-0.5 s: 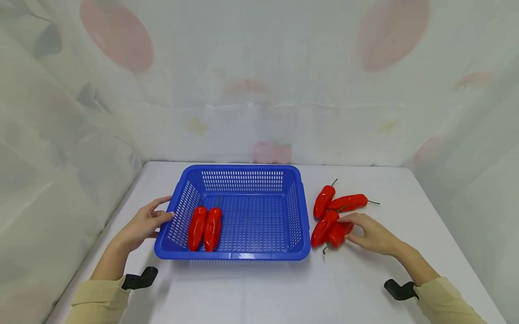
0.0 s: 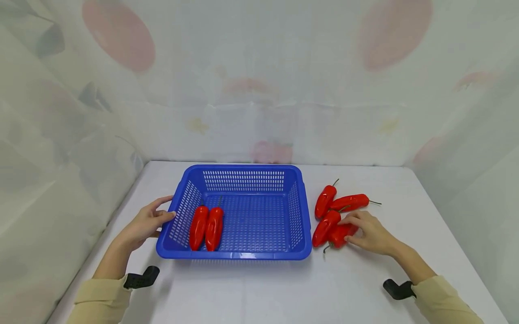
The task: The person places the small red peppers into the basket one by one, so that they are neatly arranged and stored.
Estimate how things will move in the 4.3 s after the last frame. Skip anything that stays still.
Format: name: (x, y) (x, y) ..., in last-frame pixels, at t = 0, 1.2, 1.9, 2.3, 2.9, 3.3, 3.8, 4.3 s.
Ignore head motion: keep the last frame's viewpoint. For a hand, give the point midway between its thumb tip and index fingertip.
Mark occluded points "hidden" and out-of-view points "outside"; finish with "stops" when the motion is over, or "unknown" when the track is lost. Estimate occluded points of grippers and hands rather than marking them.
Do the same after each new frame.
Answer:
small red pepper: (341, 234) (360, 236) (359, 239) (357, 239) (359, 235) (357, 226) (346, 215) (332, 205)
right hand: (339, 234) (358, 233) (353, 231) (349, 230) (351, 227) (350, 216) (339, 202) (327, 192)

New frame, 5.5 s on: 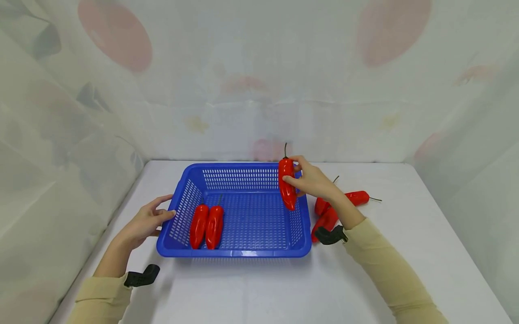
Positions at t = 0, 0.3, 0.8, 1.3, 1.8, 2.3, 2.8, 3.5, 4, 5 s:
small red pepper: (287, 184) (273, 187) (254, 192) (244, 199) (238, 204) (238, 212) (235, 218) (232, 225) stops
right hand: (280, 169) (266, 171) (248, 179) (238, 186) (232, 191) (232, 198) (228, 204) (226, 213) (223, 216) (228, 206)

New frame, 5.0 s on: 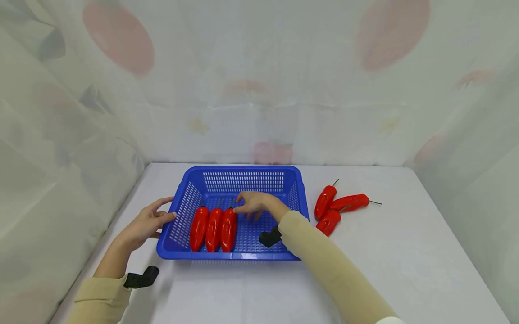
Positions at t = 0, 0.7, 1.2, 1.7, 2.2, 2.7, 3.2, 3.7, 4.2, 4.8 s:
small red pepper: (328, 223) (328, 223) (328, 223) (328, 223) (328, 223) (328, 223) (328, 226) (331, 228) (335, 225) (338, 214)
right hand: (229, 208) (237, 192) (257, 183) (292, 182) (328, 195) (340, 217) (331, 220) (333, 219) (335, 215) (337, 204)

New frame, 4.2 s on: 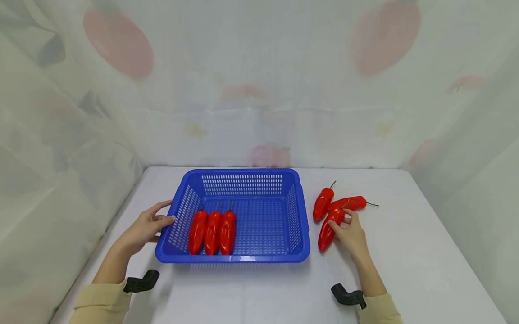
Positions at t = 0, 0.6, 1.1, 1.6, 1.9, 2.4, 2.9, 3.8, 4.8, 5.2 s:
small red pepper: (330, 229) (332, 218) (331, 205) (322, 195) (315, 191) (301, 187) (282, 188) (263, 198) (251, 211) (250, 215)
right hand: (333, 217) (334, 206) (332, 192) (322, 181) (315, 177) (300, 171) (280, 173) (259, 183) (247, 197) (244, 200)

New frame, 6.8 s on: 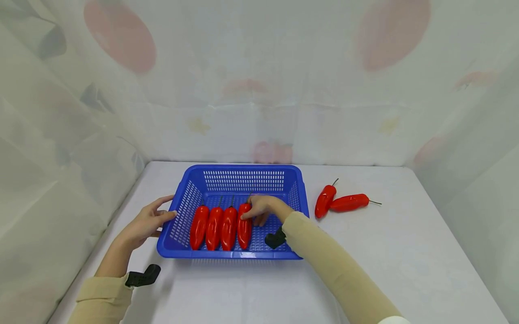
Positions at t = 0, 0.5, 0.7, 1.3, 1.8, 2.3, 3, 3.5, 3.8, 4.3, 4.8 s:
right hand: (238, 213) (237, 217) (237, 218) (238, 217) (242, 209) (242, 199) (260, 181) (283, 176) (301, 177) (329, 181) (358, 185)

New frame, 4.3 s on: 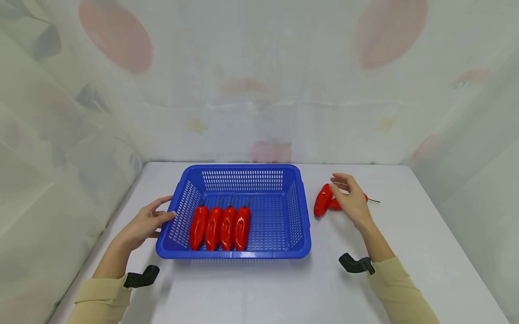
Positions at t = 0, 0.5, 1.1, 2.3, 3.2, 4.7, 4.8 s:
small red pepper: (341, 203) (341, 203) (341, 203) (348, 201) (348, 201) (347, 194) (347, 191)
right hand: (328, 180) (357, 184) (364, 194) (351, 191) (349, 188) (346, 184) (345, 181)

